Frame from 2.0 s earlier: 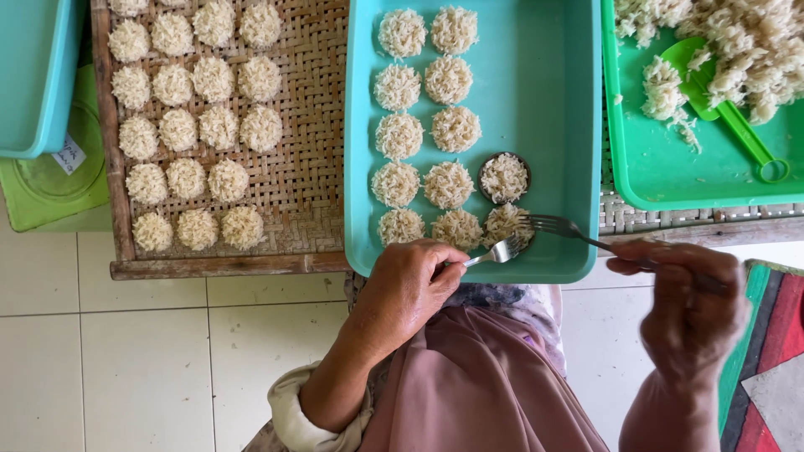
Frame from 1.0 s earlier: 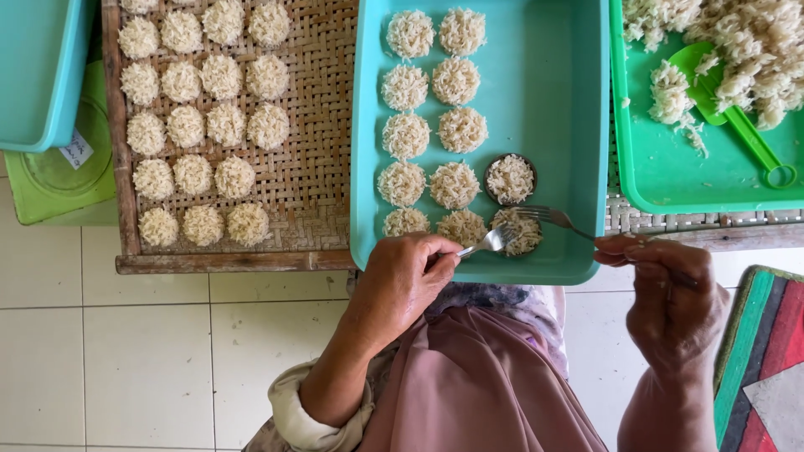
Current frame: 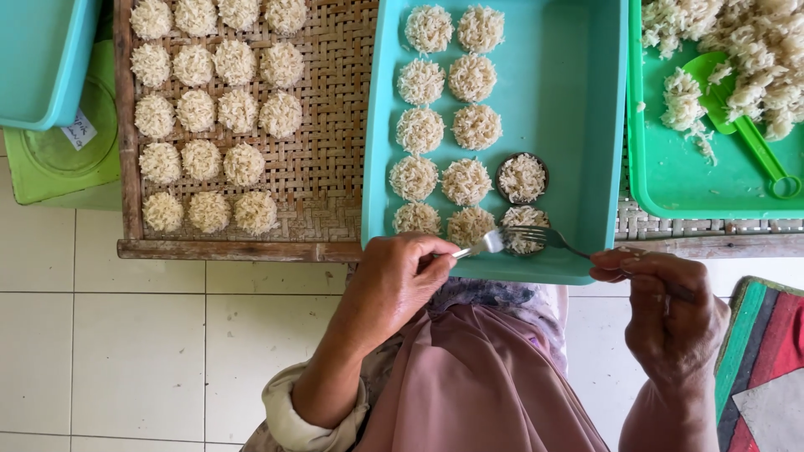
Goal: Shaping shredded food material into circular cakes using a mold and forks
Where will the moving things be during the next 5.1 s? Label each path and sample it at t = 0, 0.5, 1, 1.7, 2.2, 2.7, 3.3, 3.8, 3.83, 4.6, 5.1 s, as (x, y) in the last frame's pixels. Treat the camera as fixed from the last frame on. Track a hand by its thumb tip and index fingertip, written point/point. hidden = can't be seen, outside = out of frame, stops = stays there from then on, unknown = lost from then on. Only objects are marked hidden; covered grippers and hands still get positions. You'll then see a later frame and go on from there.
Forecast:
metal fork: (464, 252) (452, 243) (451, 254) (469, 259) (472, 258) (470, 254) (452, 246) (445, 244) (445, 244) (466, 210) (466, 199)
metal fork: (588, 256) (567, 278) (623, 257) (591, 259) (615, 249) (595, 270) (588, 257) (612, 247) (612, 247) (585, 199) (600, 197)
left hand: (450, 265)/(455, 254) (442, 257)/(445, 245) (436, 268)/(438, 257) (457, 274)/(459, 263) (455, 273)/(457, 264) (457, 265)/(458, 262) (440, 261)/(443, 254) (430, 259)/(434, 252) (432, 259)/(436, 252) (459, 228)/(459, 219) (456, 213)/(456, 204)
right hand: (645, 265)/(645, 262) (620, 298)/(613, 282) (693, 277)/(697, 268) (639, 271)/(644, 265) (680, 256)/(682, 252) (652, 279)/(653, 276) (641, 262)/(639, 260) (664, 242)/(663, 237) (665, 245)/(666, 240) (641, 198)/(641, 192) (651, 195)/(653, 193)

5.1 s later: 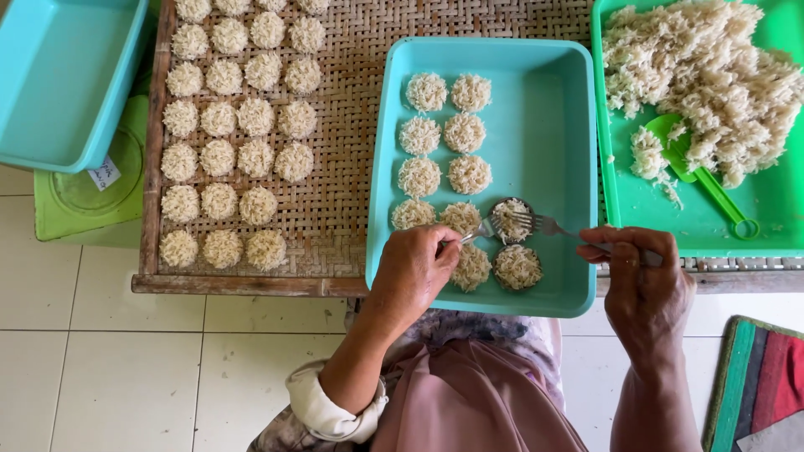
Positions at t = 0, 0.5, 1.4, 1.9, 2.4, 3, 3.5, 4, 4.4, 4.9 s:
metal fork: (465, 239) (452, 232) (476, 232) (472, 228) (465, 230) (471, 227) (456, 229) (454, 232) (472, 228) (530, 218)
metal fork: (580, 237) (579, 234) (581, 221) (579, 226) (574, 224) (568, 241) (590, 237) (606, 234) (574, 219) (612, 190)
left hand: (456, 251)/(456, 243) (446, 245)/(446, 234) (463, 245)/(466, 236) (465, 242)/(465, 232) (458, 241)/(459, 233) (458, 240)/(466, 229) (446, 241)/(451, 227) (446, 243)/(450, 229) (459, 242)/(464, 229) (509, 236)/(522, 222)
right hand: (622, 236)/(624, 234) (620, 233)/(625, 229) (618, 222)/(618, 220) (620, 230)/(618, 224) (616, 225)/(613, 221) (594, 241)/(603, 245) (639, 241)/(641, 237) (649, 239)/(655, 236) (613, 217)/(616, 215) (636, 263)/(624, 267)

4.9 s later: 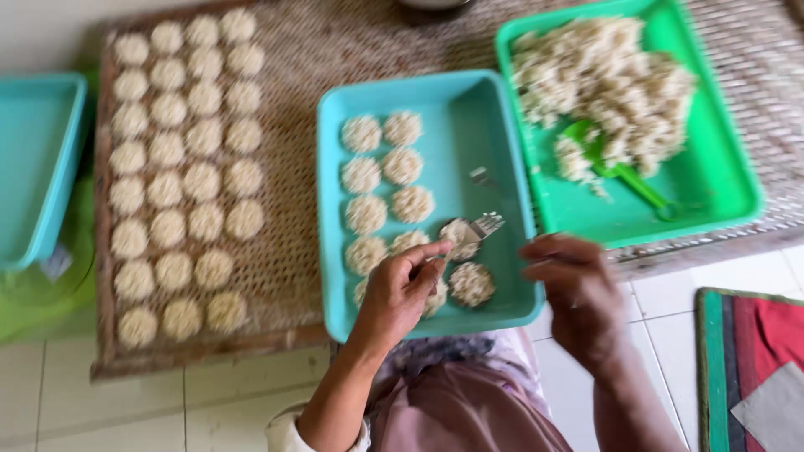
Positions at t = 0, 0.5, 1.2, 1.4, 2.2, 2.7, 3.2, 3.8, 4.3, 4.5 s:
metal fork: (455, 245) (526, 190) (550, 186) (551, 203) (553, 215) (549, 212) (555, 210) (541, 222) (420, 227) (409, 233)
metal fork: (509, 208) (505, 215) (540, 217) (548, 227) (554, 231) (556, 233) (560, 226) (545, 242) (425, 245) (414, 250)
green plastic scoop: (616, 167) (616, 167) (643, 127) (667, 148) (578, 145) (555, 90) (674, 49) (611, 162) stops
heap of sticky rice: (608, 88) (608, 88) (608, 88) (608, 88) (608, 88) (606, 72) (616, 49) (607, 76) stops
small clump of sticky rice: hidden hidden hidden hidden hidden hidden hidden hidden (648, 35) (641, 61)
left hand: (439, 264)/(450, 249) (509, 209)/(512, 223) (546, 211)/(551, 220) (560, 221)/(568, 225) (563, 215)/(568, 234) (562, 213)/(565, 227) (565, 205)/(568, 220) (547, 233)/(553, 237) (429, 247)/(443, 243) (416, 251)/(432, 244)
right hand: (544, 268)/(534, 273) (632, 195)/(639, 175) (708, 152)/(687, 145) (740, 165)/(715, 151) (594, 176)/(584, 154) (559, 94)/(569, 81) (676, 77)/(682, 83) (685, 69)/(670, 64) (624, 54)/(644, 18) (620, 74)/(637, 33)

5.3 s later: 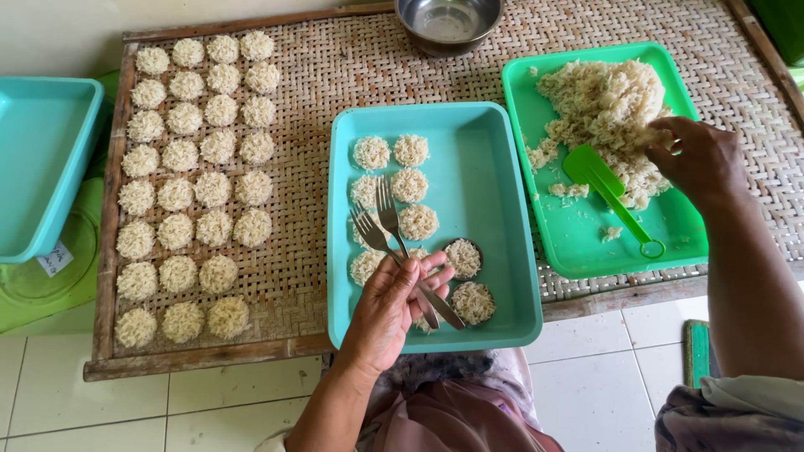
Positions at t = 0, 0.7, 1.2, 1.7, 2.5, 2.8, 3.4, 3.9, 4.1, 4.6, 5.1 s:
metal fork: (404, 250) (385, 249) (372, 256) (377, 258) (383, 258) (389, 250) (387, 254) (376, 273) (376, 275) (412, 244) (397, 280)
metal fork: (406, 265) (377, 261) (365, 269) (369, 267) (377, 266) (381, 259) (380, 262) (368, 282) (367, 286) (401, 258) (531, 256)
small clump of sticky rice: (663, 141) (636, 171) (446, 257) stops
small clump of sticky rice: hidden hidden hidden hidden (617, 78) (621, 90) (655, 128) (456, 296) stops
left hand: (409, 266)/(426, 261) (389, 270)/(400, 265) (374, 265)/(380, 280) (379, 267)/(385, 280) (390, 273)/(400, 272) (395, 268)/(405, 265) (390, 275)/(400, 273) (378, 288)/(383, 298) (377, 285)/(384, 298) (413, 268)/(416, 274) (386, 302)/(384, 285)
right hand: (653, 144)/(659, 125) (633, 186)/(627, 170) (468, 261)/(449, 249) (468, 256)/(458, 263) (622, 79)/(608, 70) (616, 104)/(621, 80) (667, 132)/(655, 115) (487, 299)/(469, 292) (464, 298)/(455, 300) (440, 313)/(434, 292) (588, 273)/(585, 262)

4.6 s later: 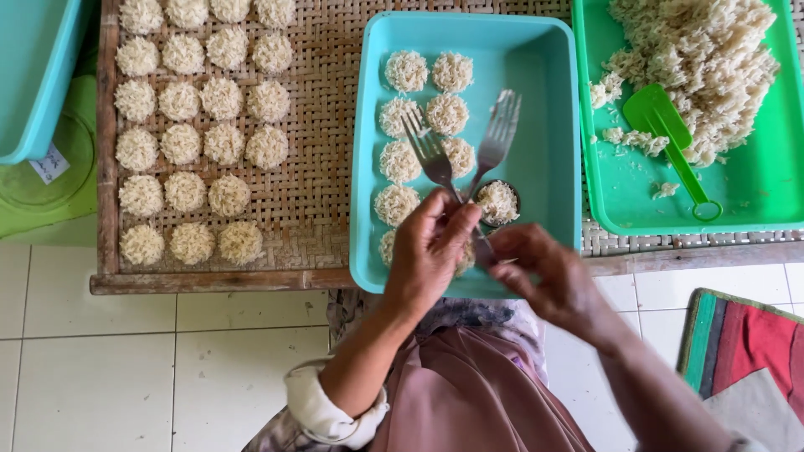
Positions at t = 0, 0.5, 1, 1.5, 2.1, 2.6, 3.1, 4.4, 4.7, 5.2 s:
metal fork: (475, 183) (448, 222) (454, 233) (467, 223) (474, 218) (473, 217) (479, 221) (461, 238) stops
metal fork: (459, 198) (615, 211) (604, 242) (607, 217) (572, 212) (582, 219) (585, 229) (600, 237) (588, 226) (590, 228)
left hand: (474, 212)/(474, 218) (433, 245)/(433, 227) (437, 250)/(441, 233) (453, 237)/(459, 220) (459, 232)/(464, 215) (459, 230)/(462, 212) (466, 234)/(469, 216) (444, 251)/(449, 235) (450, 250)/(454, 234) (445, 253)/(447, 237)
right hand: (495, 264)/(490, 240) (688, 237)/(686, 224) (650, 251)/(668, 241) (644, 229)/(656, 219) (601, 228)/(615, 224) (611, 232)/(624, 229) (615, 242)/(630, 238) (646, 243)/(656, 237) (633, 236)/(645, 230) (634, 237)/(641, 232)

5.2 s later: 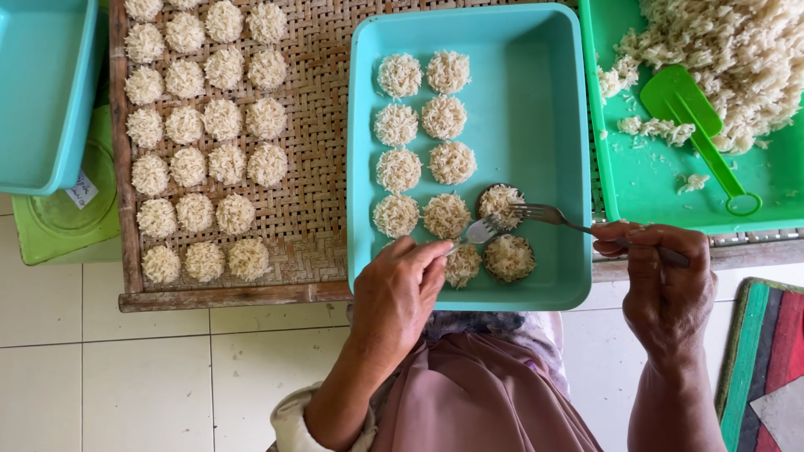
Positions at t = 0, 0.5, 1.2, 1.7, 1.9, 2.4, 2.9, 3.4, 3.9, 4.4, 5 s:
metal fork: (454, 246) (453, 245) (444, 243) (450, 239) (449, 237) (452, 238) (438, 245) (452, 241) (429, 239) (444, 230) (447, 244)
metal fork: (592, 231) (561, 227) (568, 231) (554, 216) (568, 220) (557, 222) (569, 226) (578, 231) (539, 216) (579, 215) (595, 235)
left hand: (440, 263)/(442, 246) (438, 263)/(445, 246) (434, 257)/(437, 241) (435, 255)/(440, 238) (437, 251)/(442, 235) (434, 252)/(442, 233) (425, 258)/(427, 243) (439, 257)/(443, 241) (419, 250)/(421, 236) (433, 243)/(436, 227) (435, 256)/(437, 242)
right hand: (640, 241)/(648, 235) (599, 243)/(611, 239) (606, 238)/(619, 233) (582, 224)/(598, 222) (604, 228)/(614, 225) (594, 227)/(606, 224) (607, 233)/(621, 229) (612, 241)/(621, 236) (569, 218)/(575, 212) (617, 214)/(628, 217) (640, 245)/(651, 242)

